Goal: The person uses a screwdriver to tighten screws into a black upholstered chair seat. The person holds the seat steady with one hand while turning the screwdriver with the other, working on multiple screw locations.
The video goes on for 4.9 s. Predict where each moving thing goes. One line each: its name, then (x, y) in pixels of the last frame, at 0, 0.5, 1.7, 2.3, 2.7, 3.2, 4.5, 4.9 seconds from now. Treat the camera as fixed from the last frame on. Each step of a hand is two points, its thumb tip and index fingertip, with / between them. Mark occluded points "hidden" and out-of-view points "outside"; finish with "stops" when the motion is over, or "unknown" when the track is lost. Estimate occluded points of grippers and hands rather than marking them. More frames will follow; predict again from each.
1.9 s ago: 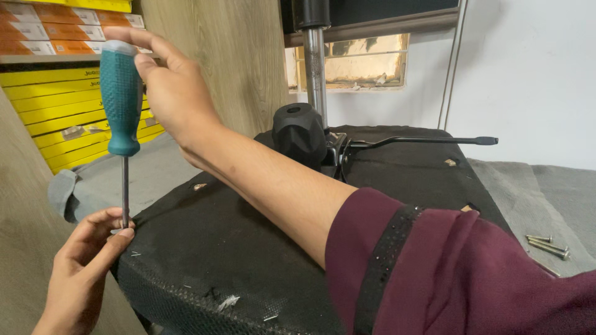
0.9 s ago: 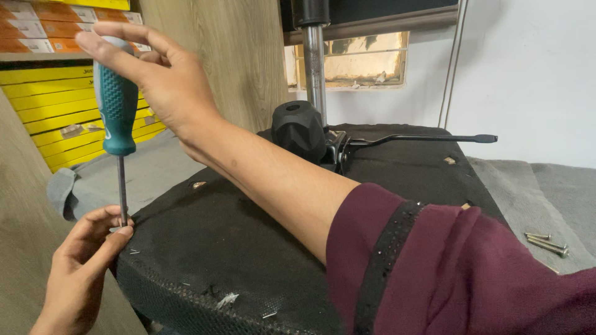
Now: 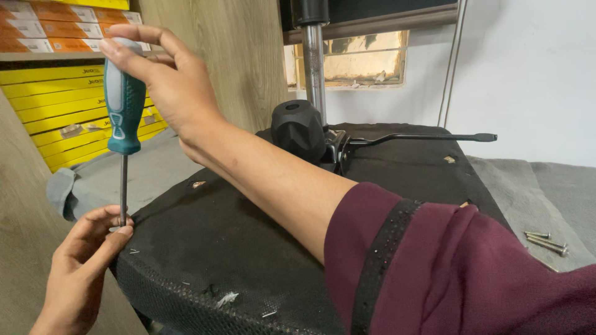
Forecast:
right hand: (115, 56)/(112, 38) (121, 43)/(113, 32) (114, 44)/(111, 30) (107, 49)/(105, 41) (108, 54)/(109, 40) (102, 57)/(106, 39) (98, 69)/(108, 43) (104, 66)/(108, 38)

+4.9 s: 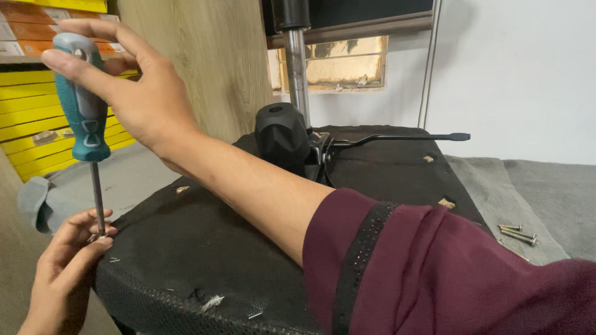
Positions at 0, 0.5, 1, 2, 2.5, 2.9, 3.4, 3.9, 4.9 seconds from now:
right hand: (74, 73)/(77, 44) (70, 70)/(69, 40) (81, 56)/(70, 43) (71, 61)/(66, 43) (81, 68)/(77, 45) (87, 67)/(82, 44) (77, 62)/(76, 42) (84, 49)/(82, 37) (79, 54)/(74, 41)

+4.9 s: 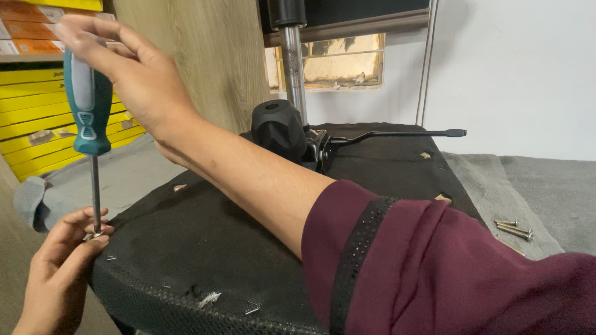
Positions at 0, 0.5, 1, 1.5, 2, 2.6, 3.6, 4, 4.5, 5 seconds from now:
right hand: (74, 46)/(69, 33) (85, 59)/(75, 36) (83, 51)/(74, 33) (84, 43)/(72, 31) (79, 52)/(78, 34) (73, 56)/(71, 32) (78, 48)/(78, 30) (86, 45)/(76, 31) (85, 41)/(75, 27) (83, 56)/(79, 39)

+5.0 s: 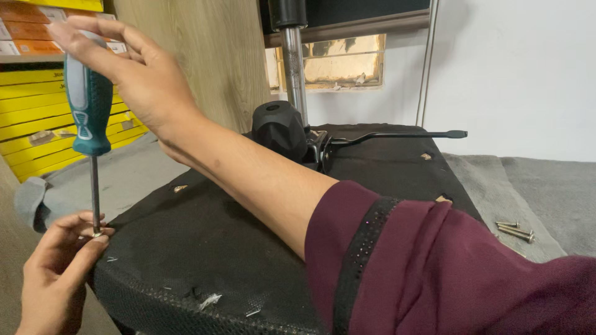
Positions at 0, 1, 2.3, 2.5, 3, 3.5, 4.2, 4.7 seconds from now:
teal and grey screwdriver: (91, 132) (90, 131) (86, 264) (68, 299) (45, 228) (121, 125) (103, 123) (104, 125)
left hand: (100, 243)/(95, 221) (101, 241)/(92, 216) (113, 235)/(117, 225) (102, 214)/(100, 234) (97, 233)/(97, 232) (116, 231)/(112, 227) (98, 234)/(100, 226) (93, 234)/(101, 229)
right hand: (84, 57)/(80, 40) (80, 42)/(75, 27) (128, 74)/(135, 83) (103, 130)/(106, 150) (66, 252)/(35, 241) (91, 117)/(113, 122) (71, 121)/(100, 125) (70, 124)/(101, 131)

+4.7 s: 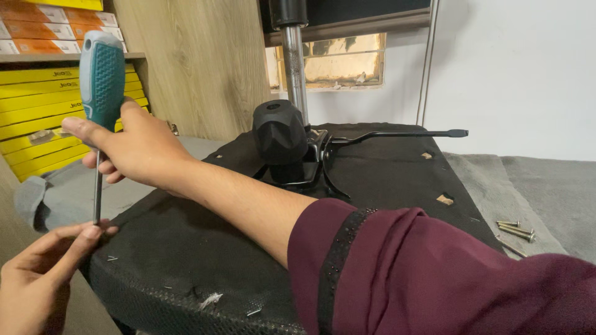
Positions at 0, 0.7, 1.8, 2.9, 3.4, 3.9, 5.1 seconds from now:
teal and grey screwdriver: (101, 126) (98, 127) (101, 133) (97, 132) (96, 131) (92, 131) (89, 131)
right hand: (66, 124)/(99, 131) (62, 130)/(101, 140) (96, 50)/(96, 31) (86, 49)/(94, 30) (89, 49)/(86, 39) (88, 57)/(86, 37) (74, 47)/(66, 33)

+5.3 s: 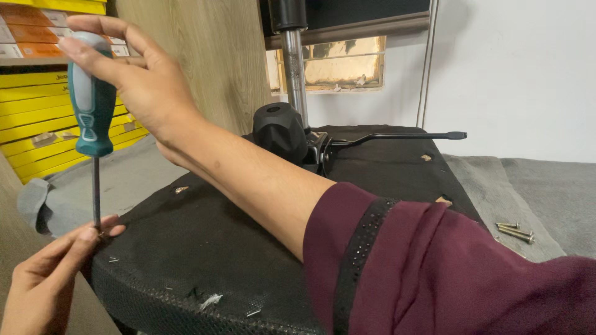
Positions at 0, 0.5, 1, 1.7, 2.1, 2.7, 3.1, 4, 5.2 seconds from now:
right hand: (83, 63)/(77, 36) (79, 53)/(77, 32) (86, 44)/(83, 21) (77, 64)/(78, 32) (75, 69)/(75, 31) (82, 48)/(79, 29) (77, 43)/(72, 28) (76, 50)/(82, 35) (73, 50)/(74, 31)

